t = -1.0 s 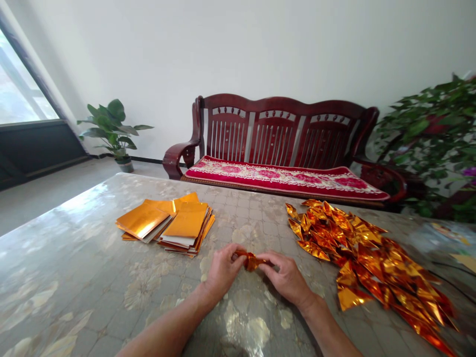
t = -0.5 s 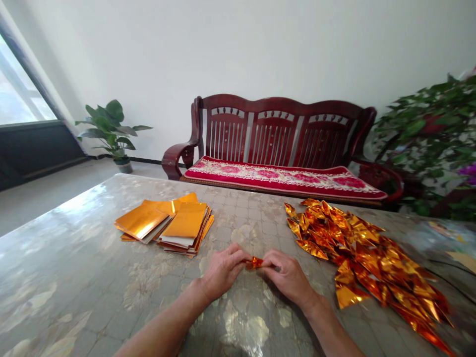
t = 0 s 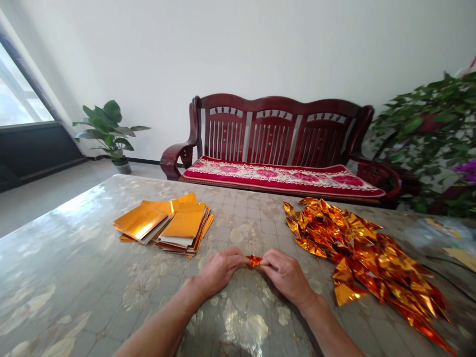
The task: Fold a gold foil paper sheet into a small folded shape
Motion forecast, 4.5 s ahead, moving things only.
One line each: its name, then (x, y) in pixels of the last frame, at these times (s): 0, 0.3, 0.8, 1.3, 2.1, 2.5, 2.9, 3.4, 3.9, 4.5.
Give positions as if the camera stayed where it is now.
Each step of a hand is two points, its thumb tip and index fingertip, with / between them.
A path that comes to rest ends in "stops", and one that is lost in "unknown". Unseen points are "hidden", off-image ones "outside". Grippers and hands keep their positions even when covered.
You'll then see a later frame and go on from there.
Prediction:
left hand: (242, 263)/(255, 265) (243, 264)/(248, 267) (246, 264)/(249, 270) (244, 263)/(249, 268) (242, 259)/(245, 258) (244, 258)/(243, 254) (244, 262)/(248, 259) (240, 258)/(244, 258) (240, 260)/(244, 258) (247, 254)/(237, 249)
right hand: (263, 263)/(262, 269) (259, 267)/(257, 269) (258, 266)/(250, 266) (258, 266)/(248, 267) (257, 254)/(254, 257) (255, 256)/(252, 255) (259, 257)/(252, 259) (258, 257)/(254, 259) (259, 259)/(255, 262) (270, 258)/(257, 250)

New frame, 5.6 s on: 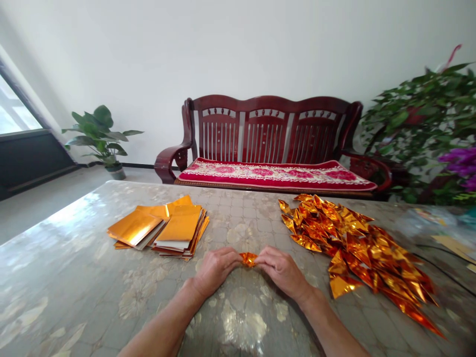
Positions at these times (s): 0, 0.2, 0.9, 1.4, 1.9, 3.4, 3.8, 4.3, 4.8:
folded gold foil paper: (248, 259) (249, 260) (247, 259) (247, 260) (247, 273) (245, 256) stops
left hand: (240, 262)/(248, 264) (244, 264)/(252, 265) (243, 261)/(247, 264) (242, 261)/(246, 265) (246, 272)/(248, 277) (234, 254)/(239, 254) (240, 257)/(240, 254) (242, 255)/(240, 252) (233, 258)/(243, 258)
right hand: (258, 264)/(252, 265) (256, 263)/(250, 264) (254, 261)/(246, 262) (253, 260)/(246, 263) (253, 271)/(252, 280) (257, 256)/(249, 257) (254, 259)/(250, 255) (255, 259)/(252, 255) (258, 262)/(250, 261)

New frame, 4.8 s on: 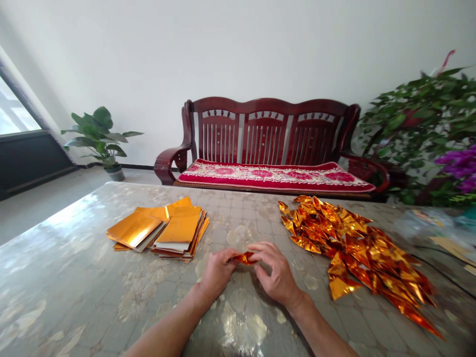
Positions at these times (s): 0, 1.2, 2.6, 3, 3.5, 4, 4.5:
folded gold foil paper: (244, 258) (245, 265) (241, 256) (246, 256) (248, 263) stops
left hand: (233, 260)/(243, 260) (238, 259)/(242, 263) (243, 259)/(243, 262) (231, 261)/(239, 242) (238, 262)/(243, 264) (242, 265)/(245, 267) (243, 266)/(246, 270)

